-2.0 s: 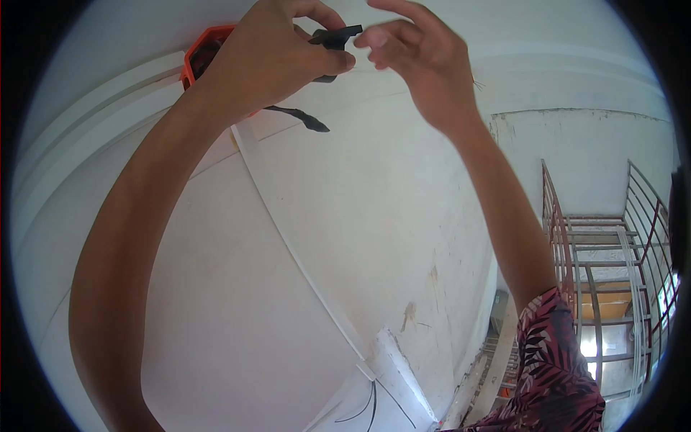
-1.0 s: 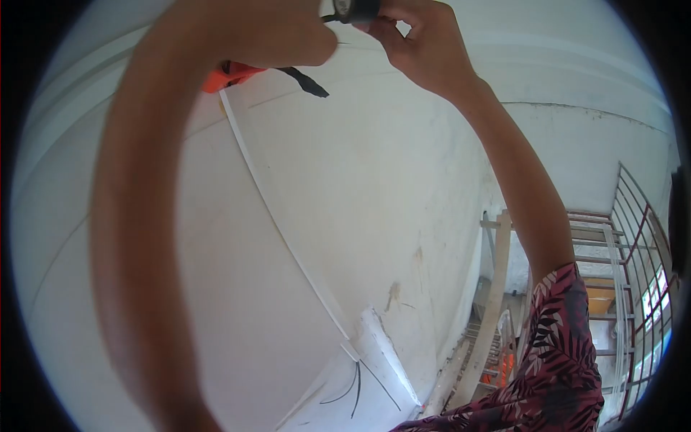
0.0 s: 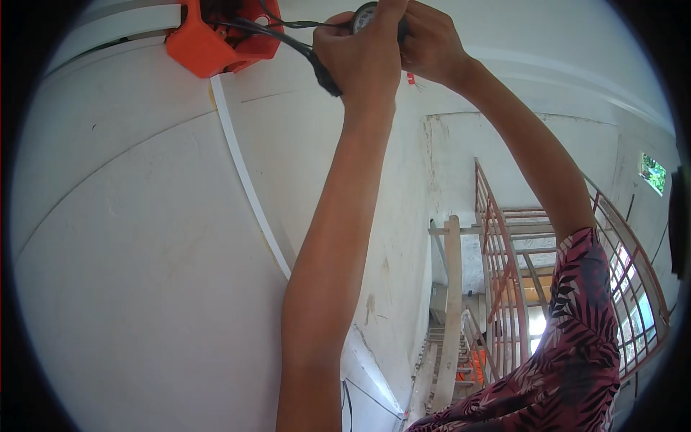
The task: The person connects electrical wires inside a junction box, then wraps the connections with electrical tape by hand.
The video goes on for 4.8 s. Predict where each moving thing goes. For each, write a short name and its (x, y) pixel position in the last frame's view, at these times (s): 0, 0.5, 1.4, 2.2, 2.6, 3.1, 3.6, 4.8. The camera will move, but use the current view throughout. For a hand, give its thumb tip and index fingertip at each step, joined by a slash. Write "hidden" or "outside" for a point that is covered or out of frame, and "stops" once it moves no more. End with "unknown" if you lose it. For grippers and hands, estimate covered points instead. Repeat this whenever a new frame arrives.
roll of black electrical tape: (373, 22) (347, 32) (335, 42) (339, 18) (348, 66) (337, 49) (333, 42) outside
long black wire pair with blunt taped end: (318, 24) (336, 23) (347, 36) (337, 46) (345, 33) (333, 33) (346, 36) outside
left hand: outside/(366, 10) (359, 17)/(348, 17) (357, 36)/(337, 18) (335, 55)/(332, 28) (320, 31)/(343, 16) (358, 39)/(338, 36) (347, 40)/(332, 33) outside
right hand: (386, 38)/(379, 28) (366, 34)/(353, 24) (370, 39)/(371, 47) (346, 56)/(358, 68) (362, 44)/(367, 45) (360, 37)/(348, 38) (373, 43)/(373, 52) outside

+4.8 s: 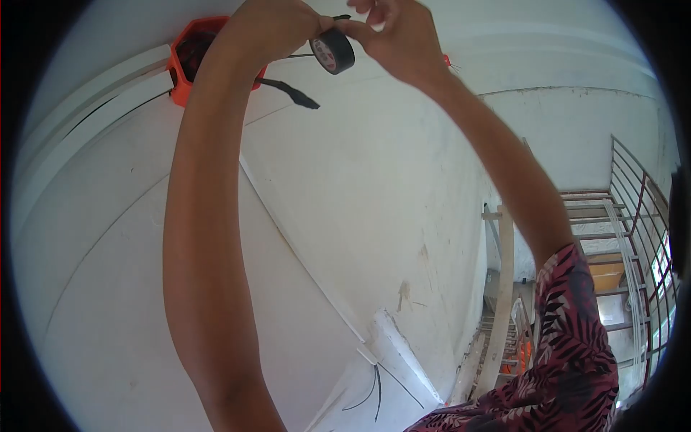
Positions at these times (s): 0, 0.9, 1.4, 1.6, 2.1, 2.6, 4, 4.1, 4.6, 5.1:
roll of black electrical tape: (333, 51) hidden hidden (338, 30) (352, 36) (368, 33) hidden hidden (352, 10) (310, 14)
long black wire pair with blunt taped end: (338, 18) (336, 28) (336, 34) (332, 31) (324, 25) (340, 15) (342, 42) (341, 40) outside (344, 36)
left hand: (314, 27)/(298, 42) (315, 21)/(308, 31) (313, 34)/(307, 30) (297, 25)/(294, 31) (304, 26)/(307, 37) (333, 16)/(316, 20) (313, 49)/(320, 47) (311, 48)/(313, 55) (300, 5)/(282, 20) (320, 38)/(302, 57)
right hand: (346, 20)/(344, 12) (327, 53)/(323, 77) outside/(341, 3) (396, 10)/(350, 20) (357, 18)/(339, 43) (344, 27)/(346, 51) outside outside (441, 2)/(365, 24) outside

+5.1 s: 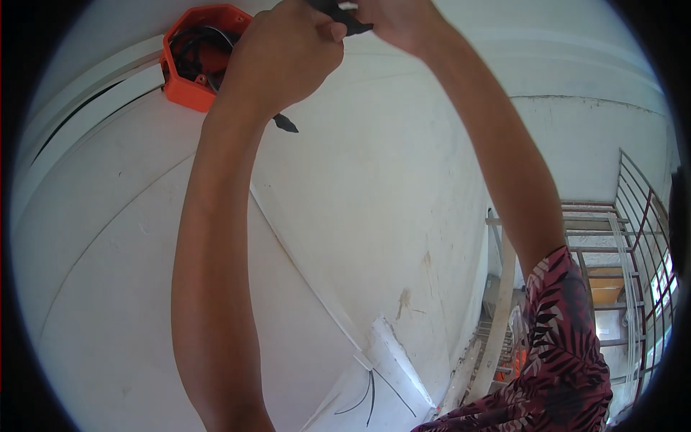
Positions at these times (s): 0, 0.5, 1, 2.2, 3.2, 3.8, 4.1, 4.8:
roll of black electrical tape: (322, 3) (345, 22) (341, 13) hidden (348, 51) hidden hidden hidden
long black wire pair with blunt taped end: (357, 28) outside outside (334, 27) hidden hidden hidden hidden
left hand: (332, 29)/(311, 49) outside/(314, 22) outside/(312, 3) (302, 26)/outside outside/(324, 9) outside/(316, 13) (304, 4)/outside (427, 95)/(427, 82)
right hand: outside outside/(336, 19) outside/(336, 32) outside (338, 12)/(327, 51) (321, 0)/(327, 28) (348, 55)/(358, 44) (493, 371)/(495, 372)

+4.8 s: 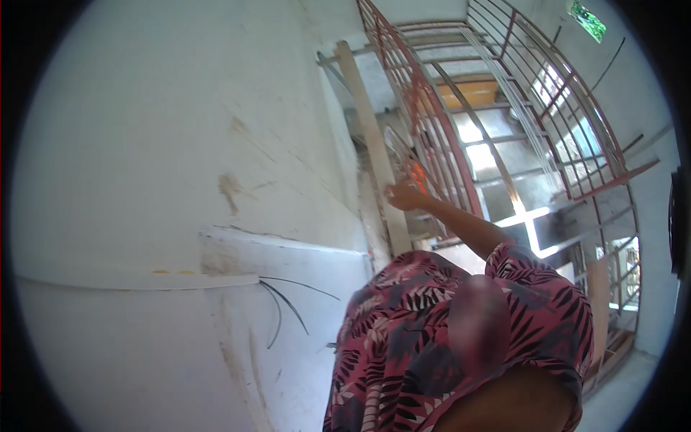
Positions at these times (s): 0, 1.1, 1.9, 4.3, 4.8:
right hand: (390, 208)/(393, 208) (425, 257)/(425, 258) (469, 214)/(478, 205) unknown

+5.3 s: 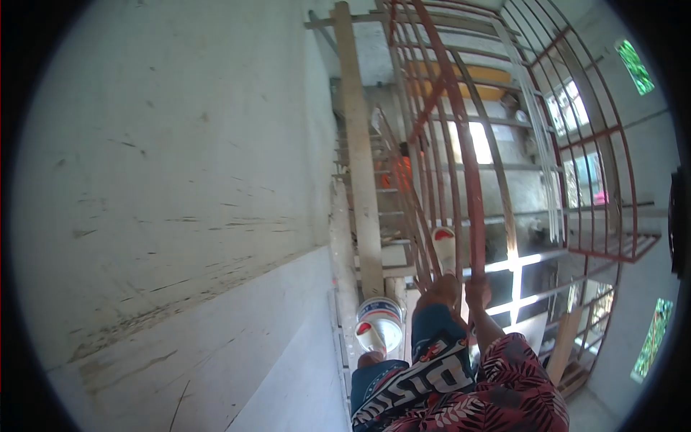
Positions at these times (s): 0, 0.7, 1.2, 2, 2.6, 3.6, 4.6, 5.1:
right hand: (470, 280)/(481, 279) (447, 210)/(450, 204) unknown

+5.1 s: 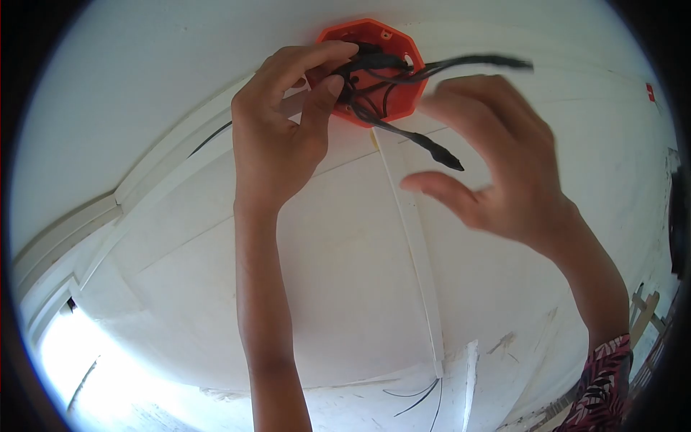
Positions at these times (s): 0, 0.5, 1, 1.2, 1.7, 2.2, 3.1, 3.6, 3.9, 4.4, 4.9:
long black wire pair with blunt taped end: (497, 60) (497, 60) (497, 60) (497, 60) (497, 60) (497, 60) (497, 60) (497, 60) (497, 60) (497, 60) (496, 40)
black wire pair with pointed taped end: (442, 154) (434, 97) (436, 154) (427, 174) (459, 78) (411, 184) (375, 189) (408, 197) (410, 191) stops
short black wire bundle with thick taped end: (387, 62) (383, 67) (378, 58) (379, 57) (374, 59) (379, 109) (382, 63) (386, 82) (377, 127) (372, 143) (371, 146)
left hand: (336, 78)/(344, 50) (329, 80)/(344, 50) (326, 78)/(325, 41) (325, 80)/(322, 41) (316, 81)/(322, 43) (323, 115)/(359, 81) (322, 134)/(367, 105) (350, 145)/(379, 137) (332, 128)/(344, 84) (336, 133)/(360, 115) (334, 138)/(358, 110)
right hand: (426, 157)/(427, 119) (439, 101)/(429, 101) (444, 170)/(435, 138) (435, 188)/(423, 161) (459, 91)/(461, 67) (422, 196)/(422, 180) (395, 228)/(388, 214) (413, 103)/(401, 76) (400, 151)/(399, 135) (423, 104)/(414, 98) (398, 100)/(394, 78)

